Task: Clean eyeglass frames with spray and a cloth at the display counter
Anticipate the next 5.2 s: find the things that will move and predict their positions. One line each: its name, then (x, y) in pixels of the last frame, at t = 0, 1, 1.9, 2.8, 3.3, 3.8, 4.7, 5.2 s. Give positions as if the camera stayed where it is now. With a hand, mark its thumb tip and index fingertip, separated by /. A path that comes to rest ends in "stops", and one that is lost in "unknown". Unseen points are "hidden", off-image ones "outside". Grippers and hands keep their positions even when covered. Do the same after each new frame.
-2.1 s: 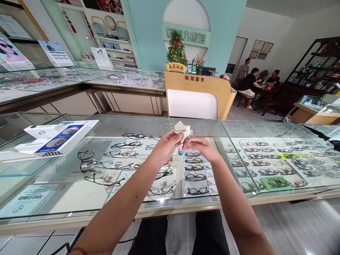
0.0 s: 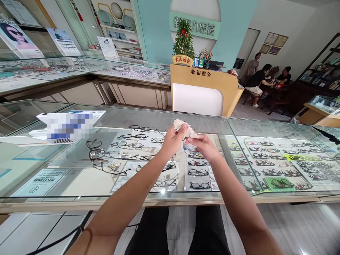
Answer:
beige cleaning cloth: (184, 130) (188, 127) (184, 128) (196, 139) (196, 137) (195, 136) (191, 133) (193, 135)
thin silver wire-rim eyeglasses: (188, 135) (190, 131) (188, 133) (199, 126) stops
left hand: (189, 124)/(186, 136) (195, 134)/(191, 131) (186, 122)/(186, 133) (197, 133)/(198, 139) (201, 139)/(198, 139) (200, 134)/(198, 137) (201, 136)/(198, 133) (201, 138)/(197, 136)
right hand: (187, 139)/(186, 145) (194, 134)/(191, 140) (189, 137)/(186, 143) (203, 127)/(198, 133) (203, 126)/(198, 131) (201, 126)/(196, 130) (201, 129)/(197, 133) (200, 129)/(199, 131)

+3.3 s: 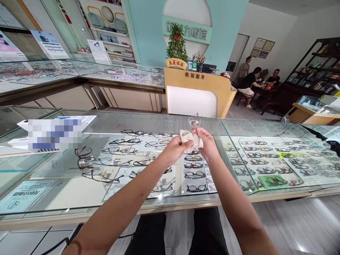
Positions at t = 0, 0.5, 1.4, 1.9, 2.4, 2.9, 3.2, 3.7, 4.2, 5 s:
beige cleaning cloth: (191, 140) (189, 139) (185, 136) (188, 138) (189, 138) (186, 137) (186, 137) (189, 138) (181, 133) (192, 180)
thin silver wire-rim eyeglasses: (194, 128) (194, 128) (192, 129) (192, 129) (193, 131) (191, 130) (191, 128) (192, 129) (200, 127) (217, 118)
left hand: (196, 142)/(193, 141) (194, 137)/(193, 139) (196, 138)/(193, 135) (195, 140)/(192, 139) (193, 137)/(190, 142) (191, 133)/(188, 141) (196, 140)/(192, 137) (197, 142)/(194, 138) (189, 131)/(187, 143) (207, 155)/(208, 155)
right hand: (197, 128)/(192, 134) (195, 129)/(191, 133) (195, 131)/(192, 135) (194, 131)/(193, 134) (195, 132)/(196, 136) (193, 133)/(192, 135) (193, 131)/(191, 134) (195, 130)/(194, 133) (205, 125)/(204, 129) (220, 121)/(217, 126)

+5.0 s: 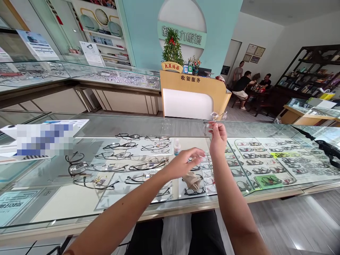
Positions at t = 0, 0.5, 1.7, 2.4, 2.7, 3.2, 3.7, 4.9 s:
thin silver wire-rim eyeglasses: (214, 121) (192, 134) (179, 130) (178, 89) (175, 91) (179, 90) stops
left hand: (204, 158)/(206, 157) (187, 142)/(183, 121) (178, 132)/(165, 122) (171, 95)/(144, 79) (172, 99)/(145, 80) (170, 100)/(152, 80) (170, 100)/(151, 78) (170, 96)/(154, 79)
right hand: (216, 123)/(213, 128) (194, 135)/(193, 140) (198, 137)/(195, 126) (192, 103)/(201, 81) (189, 104)/(196, 82) (194, 102)/(199, 81) (192, 103)/(200, 86) (192, 103)/(202, 81)

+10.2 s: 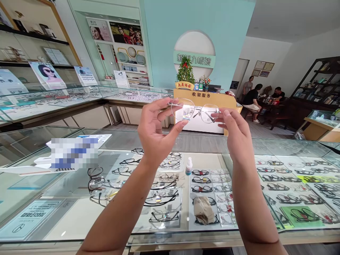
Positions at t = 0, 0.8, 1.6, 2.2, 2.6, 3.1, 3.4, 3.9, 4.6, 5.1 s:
thin silver wire-rim eyeglasses: (197, 112) (197, 116) (200, 129) (200, 127) (195, 120) (187, 136) (174, 158) (169, 163) (173, 161) (174, 160)
left hand: (190, 123)/(171, 103) (193, 125)/(180, 100) (194, 136)/(192, 111) (192, 126)/(187, 107) (200, 125)/(198, 127) (191, 137)/(188, 140) (173, 163)/(169, 166) (160, 171)/(161, 173) (165, 173)/(165, 173) (167, 165)/(168, 163)
right hand: (225, 111)/(215, 113) (224, 111)/(210, 113) (204, 129)/(201, 126) (203, 127)/(203, 131) (199, 125)/(194, 126) (190, 147)/(195, 148) (171, 177)/(176, 176) (155, 192)/(164, 185) (197, 174)/(202, 180) (209, 164)/(211, 169)

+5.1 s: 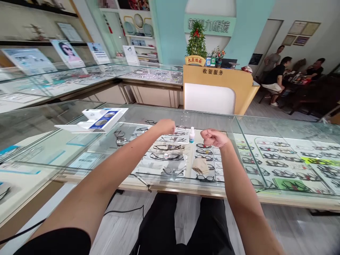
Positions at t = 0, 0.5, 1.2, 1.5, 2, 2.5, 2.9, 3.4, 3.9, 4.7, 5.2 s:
black-rimmed eyeglasses: (152, 123) (174, 125) (193, 120) (193, 123) (194, 123) (191, 119) (184, 114) (183, 113) (189, 117) (193, 121) (198, 121)
left hand: (174, 134)/(174, 133) (174, 129)/(171, 129) (195, 121)/(192, 124) (195, 124)/(192, 128) (194, 125)/(193, 127) (191, 121)/(190, 123) (186, 116)/(185, 117) (183, 115)/(183, 119) (188, 119)/(187, 124) (194, 124)/(192, 128) (193, 123)/(196, 126)
right hand: (207, 131)/(210, 137) (207, 124)/(211, 132) (198, 122)/(198, 123) (194, 123)/(196, 127) (196, 123)/(199, 126) (203, 124)/(205, 126) (207, 121)/(210, 124) (199, 125)/(197, 123) (190, 132)/(188, 118) (196, 127)/(194, 118) (194, 125)/(191, 121)

